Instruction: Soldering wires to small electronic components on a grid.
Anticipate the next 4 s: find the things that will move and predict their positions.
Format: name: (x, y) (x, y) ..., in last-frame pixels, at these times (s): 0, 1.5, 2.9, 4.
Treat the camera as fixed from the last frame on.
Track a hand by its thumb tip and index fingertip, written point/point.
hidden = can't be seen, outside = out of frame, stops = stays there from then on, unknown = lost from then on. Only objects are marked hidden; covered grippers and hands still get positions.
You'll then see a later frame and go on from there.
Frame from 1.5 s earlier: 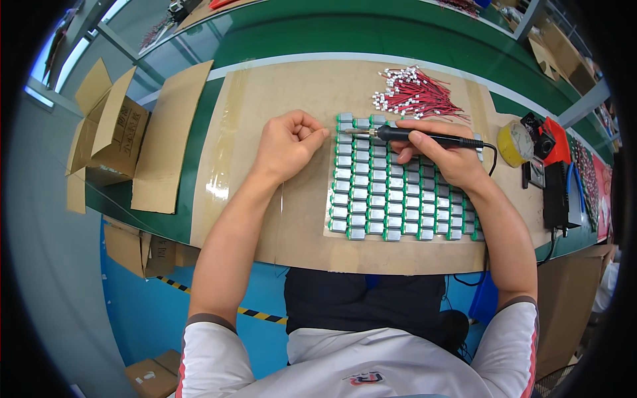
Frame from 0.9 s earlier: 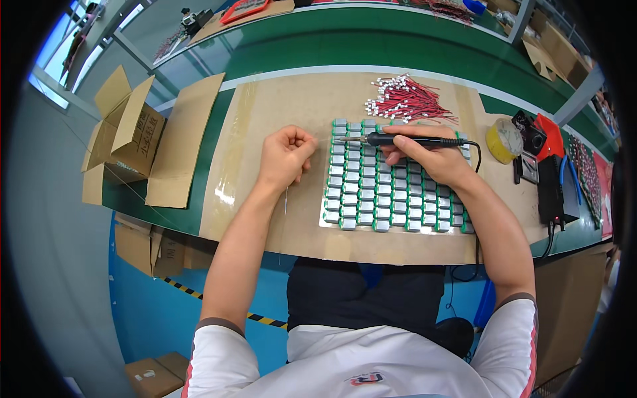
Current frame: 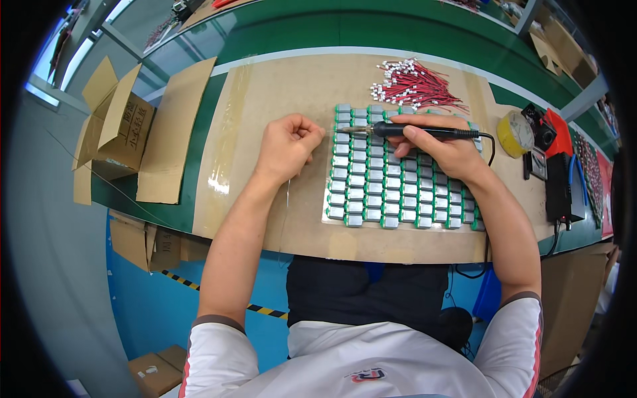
black soldering iron: (409, 131) (414, 125) (451, 108) (410, 132)
thin solder wire: (326, 132) (325, 150) (278, 200) (320, 130)
left hand: (322, 131)/(317, 135) (325, 153)/(340, 139) (298, 131)/(295, 130) (315, 131)/(311, 132)
right hand: (408, 131)/(394, 121) (414, 127)/(399, 113) (454, 108)/(435, 91) (413, 133)/(397, 120)

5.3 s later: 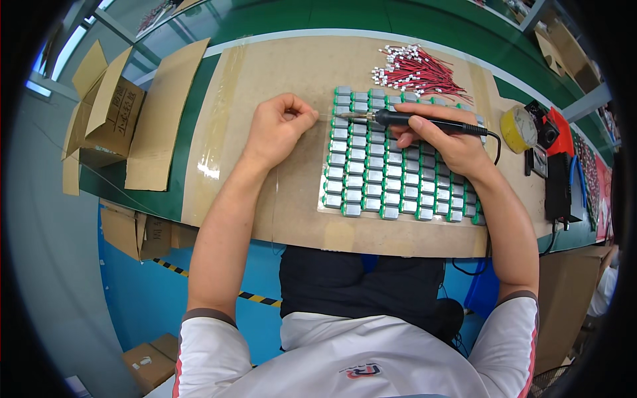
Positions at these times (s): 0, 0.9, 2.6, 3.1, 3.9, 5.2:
left hand: (314, 115)/(309, 117) (316, 116)/(311, 117) (315, 123)/(309, 125) (317, 122)/(311, 123) (310, 126)/(305, 130) (314, 128)/(310, 130)

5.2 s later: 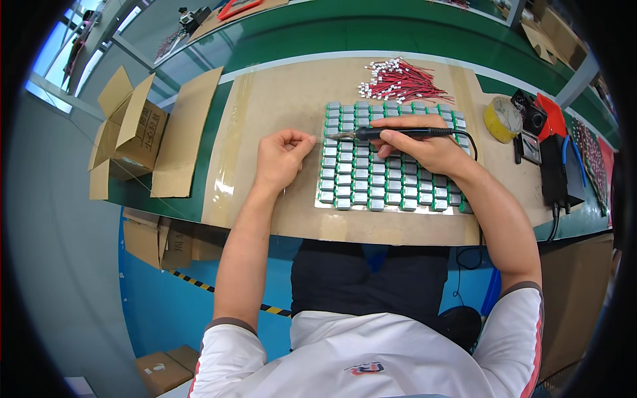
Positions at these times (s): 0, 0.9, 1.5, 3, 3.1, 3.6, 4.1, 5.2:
thin solder wire: (317, 138) (313, 145) (316, 144) (313, 150) (314, 150) (314, 149) (318, 150) (313, 155)
left hand: (313, 139)/(310, 141) (311, 144)/(307, 146) (313, 145)/(308, 148) (310, 150)/(307, 155) (311, 151)/(308, 154) (312, 150)/(310, 156) (314, 150)/(313, 155) (310, 155)/(306, 157)

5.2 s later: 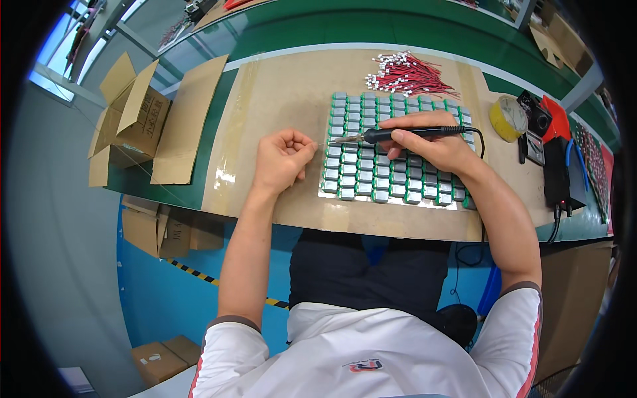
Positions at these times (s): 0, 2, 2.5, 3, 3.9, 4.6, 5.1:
thin solder wire: (317, 144) (307, 135) (310, 135) (311, 142) (319, 148) (319, 146) (318, 140)
left hand: (314, 144)/(310, 147) (306, 137)/(298, 141) (306, 136)/(302, 138) (308, 142)/(305, 143) (314, 147)/(311, 150) (316, 147)/(314, 150) (315, 144)/(311, 143)

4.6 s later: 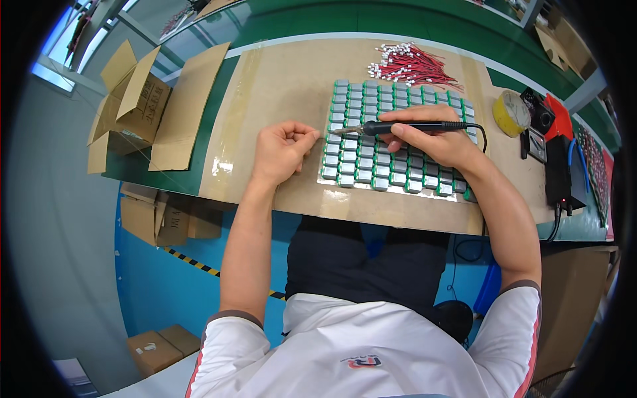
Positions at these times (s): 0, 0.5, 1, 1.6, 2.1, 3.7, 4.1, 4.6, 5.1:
black soldering iron: (398, 127) (400, 123) (400, 127) (398, 127) (401, 131) hidden (402, 122) (413, 108) (417, 105)
left hand: (317, 134)/(315, 137) (316, 131)/(313, 130) (311, 133)/(308, 136) (316, 135)/(315, 138) (312, 138)/(310, 141) (319, 140)/(316, 142) (309, 141)/(309, 142) (339, 165)/(334, 155) (337, 167)/(332, 156)

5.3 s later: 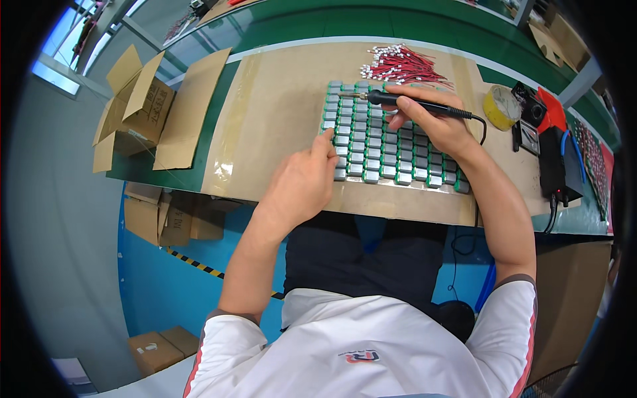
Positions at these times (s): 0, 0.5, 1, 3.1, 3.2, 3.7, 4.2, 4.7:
black soldering iron: (404, 100) (418, 91) (399, 131) (387, 138) stops
thin solder wire: hidden (322, 150) (298, 130) (310, 140) (312, 141) (307, 141) stops
left hand: (332, 164)/(327, 155) (317, 152)/(310, 154) (298, 135)/(294, 141) (302, 144)/(298, 148) stops
right hand: (402, 104)/(388, 89) (418, 93)/(402, 78) (396, 131)/(382, 117) (385, 142)/(370, 128) stops

